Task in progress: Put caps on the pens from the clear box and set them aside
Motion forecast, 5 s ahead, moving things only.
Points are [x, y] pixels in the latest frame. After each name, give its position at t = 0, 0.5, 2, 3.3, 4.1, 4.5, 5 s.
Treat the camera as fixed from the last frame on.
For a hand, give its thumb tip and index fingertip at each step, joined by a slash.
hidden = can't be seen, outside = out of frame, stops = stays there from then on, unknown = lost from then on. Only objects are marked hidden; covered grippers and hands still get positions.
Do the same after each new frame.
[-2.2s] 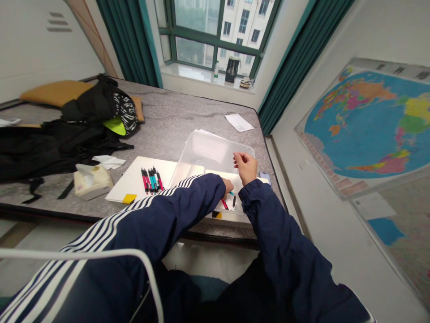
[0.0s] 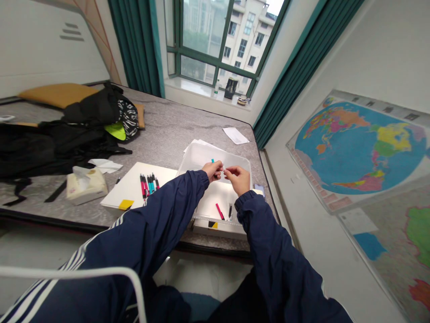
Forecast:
left hand: [224, 165]/[221, 166] [224, 166]/[222, 167] [225, 168]/[222, 167] [225, 171]/[226, 170] [230, 169]/[226, 173] [227, 168]/[225, 174] [231, 170]/[226, 171]
right hand: [225, 171]/[227, 171] [226, 170]/[228, 170] [230, 166]/[229, 167] [234, 165]/[235, 165] [231, 166]/[232, 167] stops

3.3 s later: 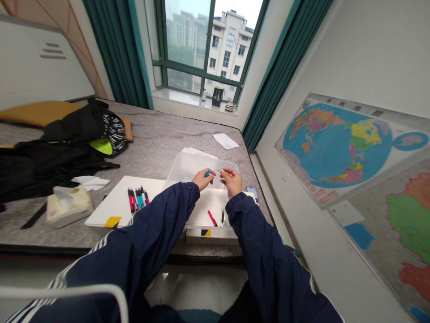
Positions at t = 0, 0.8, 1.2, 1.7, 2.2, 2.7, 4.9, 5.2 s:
teal pen with black grip: [208, 173] [208, 174] [207, 173] [208, 173] [206, 171] [212, 177] [203, 158] [200, 162]
clear plastic box: [204, 189] [204, 189] [204, 189] [204, 189] [204, 189] [204, 189] [208, 198] [207, 200]
left hand: [214, 177]/[215, 176] [218, 175]/[215, 179] [215, 174]/[215, 179] [219, 175]/[215, 177] [215, 173]/[213, 175] [217, 181]/[217, 184] [210, 160]/[211, 162] [203, 165]/[203, 169]
right hand: [222, 171]/[223, 170] [218, 172]/[220, 172] [218, 173]/[220, 172] [219, 173]/[220, 172] [220, 172]/[220, 170] [218, 172]/[219, 171] [198, 230]/[197, 226] [186, 234]/[185, 231]

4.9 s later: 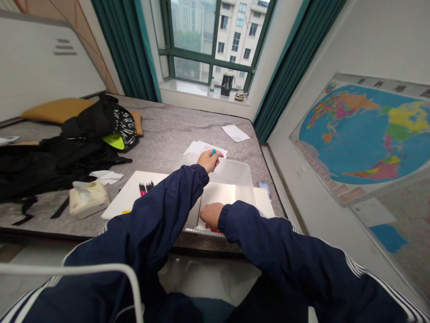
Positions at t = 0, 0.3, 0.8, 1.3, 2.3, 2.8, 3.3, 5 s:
teal pen with black grip: [213, 153] [209, 158] [208, 158] [210, 164] [210, 163] [211, 166] [211, 166] [205, 164]
left hand: [220, 155]/[222, 157] [212, 161]/[213, 165] [213, 159]/[214, 163] [215, 166]/[217, 167] [212, 169]/[216, 161] [212, 171]/[217, 160] [213, 171]/[217, 161] [207, 168]/[211, 168]
right hand: [208, 228]/[207, 223] [196, 231]/[195, 228] [199, 235]/[197, 230] [199, 231]/[196, 225] [222, 229]/[216, 234] [223, 235]/[214, 236] [224, 235]/[216, 234] unknown

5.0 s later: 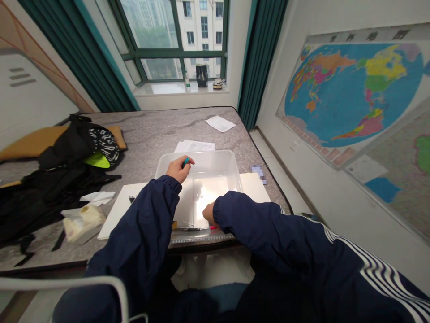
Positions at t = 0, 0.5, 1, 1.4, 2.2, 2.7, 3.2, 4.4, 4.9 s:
teal pen with black grip: [186, 162] [190, 164] [195, 173] [189, 161] [192, 160] stops
small pen tip piece: hidden hidden hidden [197, 181] [203, 164] stops
left hand: [189, 166]/[194, 165] [192, 167]/[197, 166] [199, 170]/[200, 172] [193, 157]/[195, 160] [193, 155]/[193, 158] stops

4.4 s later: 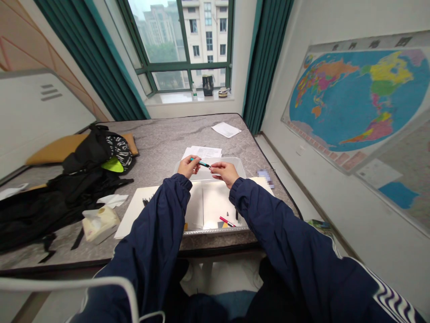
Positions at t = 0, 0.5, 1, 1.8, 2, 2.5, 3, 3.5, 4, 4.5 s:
right hand: [210, 169]/[212, 167] [211, 165]/[212, 168] [210, 167]/[212, 168] [212, 162]/[213, 168] [214, 161]/[213, 170] [211, 164]/[212, 169] [212, 163]/[213, 169] [215, 162]/[215, 171] [206, 169]/[210, 172] [207, 171]/[210, 171]

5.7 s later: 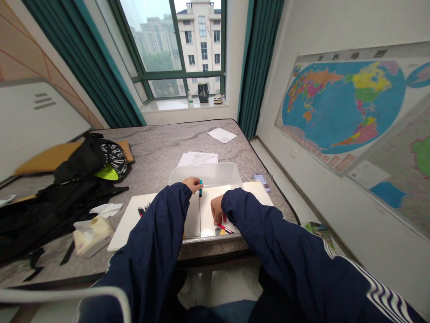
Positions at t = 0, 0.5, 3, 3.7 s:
left hand: [205, 187]/[199, 187] [204, 188]/[200, 190] [207, 197]/[204, 196] [207, 196]/[205, 195]
right hand: [217, 228]/[218, 222] [226, 237]/[218, 236] [240, 230]/[235, 225] [232, 225]/[231, 223]

